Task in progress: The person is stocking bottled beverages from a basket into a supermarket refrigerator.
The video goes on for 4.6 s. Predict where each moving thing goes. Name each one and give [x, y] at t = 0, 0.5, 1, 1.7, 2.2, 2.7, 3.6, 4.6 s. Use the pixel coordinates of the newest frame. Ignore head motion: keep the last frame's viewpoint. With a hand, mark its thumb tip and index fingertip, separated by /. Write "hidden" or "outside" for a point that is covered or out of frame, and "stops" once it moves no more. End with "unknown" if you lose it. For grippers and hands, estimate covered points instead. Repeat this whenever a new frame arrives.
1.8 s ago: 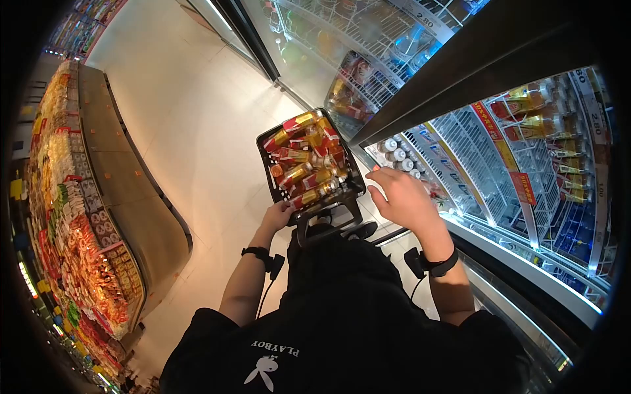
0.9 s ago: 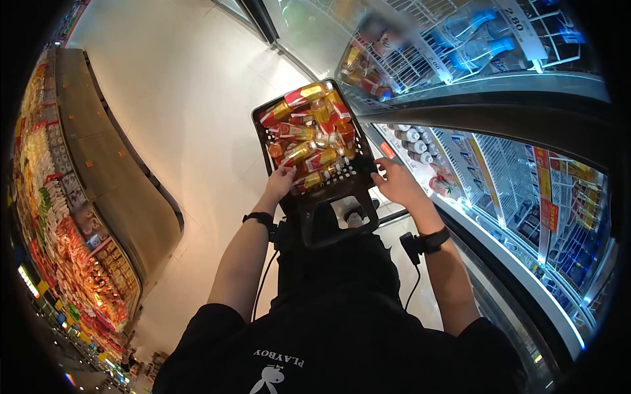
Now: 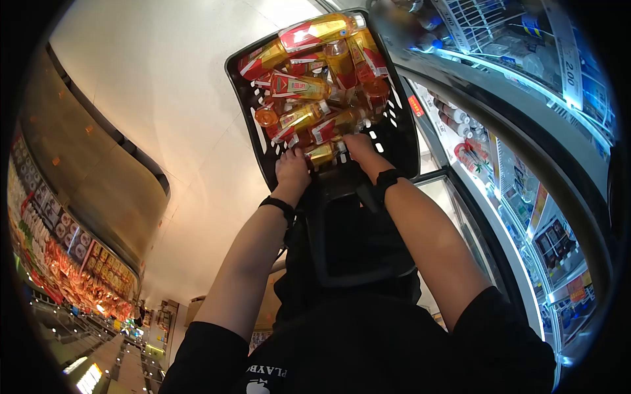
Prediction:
gold and red labeled drink bottle: [321, 155] [319, 153] [326, 162] [369, 219] [464, 351] [492, 390] outside outside
left hand: [305, 174]/[296, 153] [310, 170]/[298, 148] [326, 190]/[305, 172] [374, 253]/[370, 230] [437, 376]/[453, 341] outside/[487, 361] outside/[506, 384] outside
right hand: [343, 137]/[345, 143] [338, 137]/[348, 137] [332, 131]/[339, 135] [377, 149]/[367, 158] [530, 324]/[509, 320] outside/[529, 386] unknown

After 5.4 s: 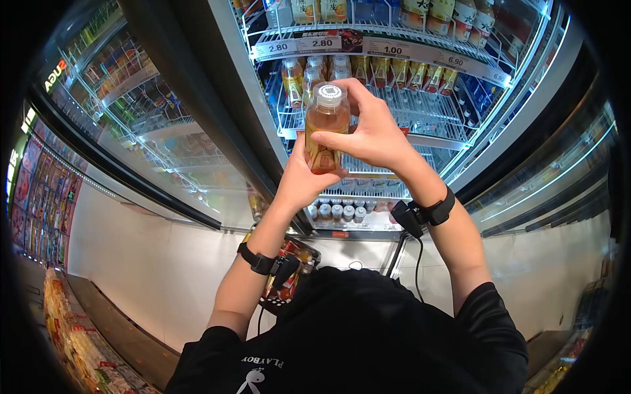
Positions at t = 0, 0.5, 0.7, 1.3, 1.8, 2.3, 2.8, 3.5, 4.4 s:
gold and red labeled drink bottle: [326, 128] [291, 91] [287, 84] [288, 86] [285, 88] [286, 89] [285, 91] [285, 94] [288, 97]
left hand: [347, 173]/[327, 137] [299, 118]/[275, 92] [297, 107]/[275, 85] [296, 103]/[275, 84] [296, 104]/[274, 90] [298, 110]/[279, 98] [304, 116]/[291, 103] [306, 118]/[289, 101] [325, 199]/[321, 187]
right hand: [316, 138]/[328, 91] [284, 111]/[288, 69] [280, 102]/[284, 63] [285, 100]/[286, 66] [286, 98]/[287, 72] [289, 93]/[285, 72] [286, 88]/[288, 75] [285, 85]/[287, 72] [327, 167]/[330, 164]

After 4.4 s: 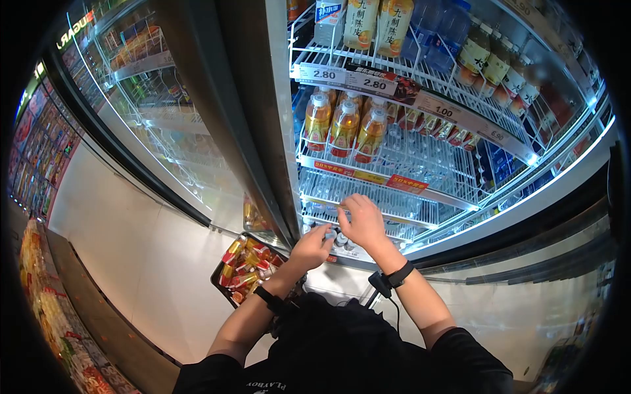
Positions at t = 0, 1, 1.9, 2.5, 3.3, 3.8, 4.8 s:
gold and red labeled drink bottle: hidden [253, 291] [253, 291] [256, 290] [256, 286] [251, 275] [327, 273]
left hand: [331, 239]/[328, 224] [249, 300]/[250, 301] [246, 299]/[236, 287] [253, 304]/[245, 291] [256, 297]/[244, 290] [259, 290]/[241, 280] [329, 306]/[324, 277]
right hand: [341, 211]/[345, 208] [289, 266]/[293, 262] [263, 274]/[269, 275] [256, 281]/[262, 283] [257, 271]/[260, 278] [251, 251]/[250, 261] [331, 230]/[323, 235]

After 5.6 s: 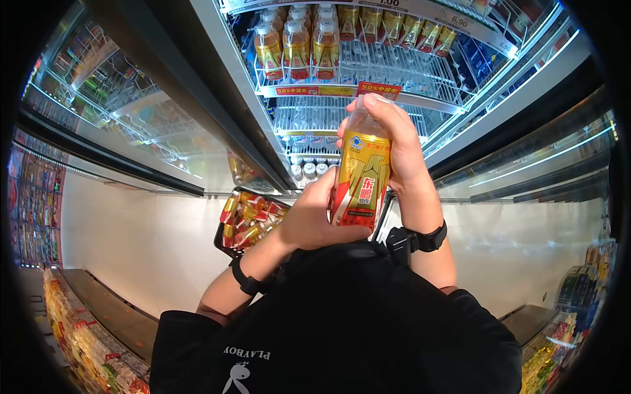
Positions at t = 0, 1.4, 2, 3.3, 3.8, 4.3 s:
gold and red labeled drink bottle: [362, 172] [378, 165] [387, 149] [377, 151] [376, 144] [368, 141]
left hand: [370, 232]/[361, 181] [361, 144]/[370, 177] [354, 143]/[369, 163] [349, 131]/[370, 139] [344, 122]/[390, 142] [342, 125]/[383, 145]
right hand: [371, 94]/[348, 106] [385, 92]/[365, 104] [407, 75]/[382, 87] [393, 73]/[371, 86] [390, 70]/[371, 81] [380, 70]/[368, 80]

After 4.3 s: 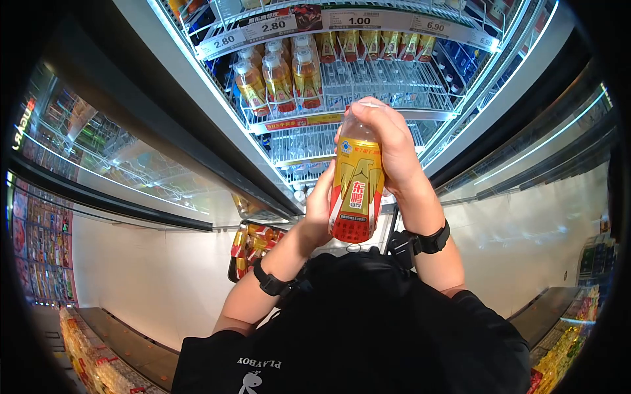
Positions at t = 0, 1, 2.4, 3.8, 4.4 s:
gold and red labeled drink bottle: [357, 179] [369, 129] [343, 57] [333, 75] [339, 72]
left hand: [331, 162]/[374, 177] [334, 150]/[339, 123] [333, 92]/[328, 62] [330, 92]/[320, 52] [327, 83]/[338, 52]
right hand: [359, 104]/[350, 115] [355, 90]/[360, 85] [318, 60]/[324, 47] [321, 60]/[328, 57] [341, 77]/[345, 43]

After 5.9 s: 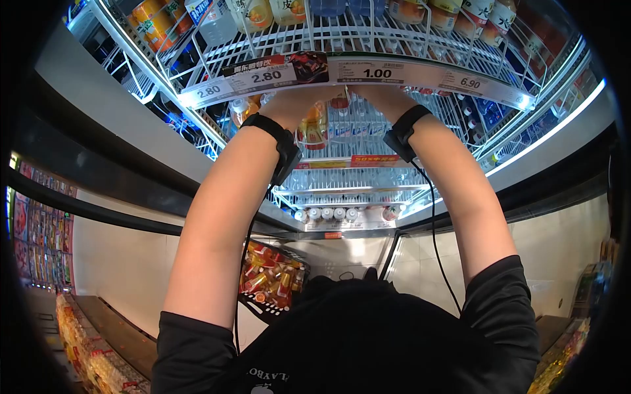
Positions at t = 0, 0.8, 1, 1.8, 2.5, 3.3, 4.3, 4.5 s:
left hand: [330, 86]/[329, 75] [324, 82]/[323, 69] [325, 77]/[324, 62] [328, 211]/[338, 183] [252, 278]/[252, 271] [266, 314]/[268, 315] [269, 304]/[268, 304] [272, 300]/[269, 300]
right hand: [349, 79]/[347, 64] [341, 63]/[342, 46] [342, 63]/[343, 43] [337, 203]/[337, 198] [278, 277]/[278, 267] [276, 279]/[278, 273] [274, 270]/[285, 267] [278, 268]/[289, 266]

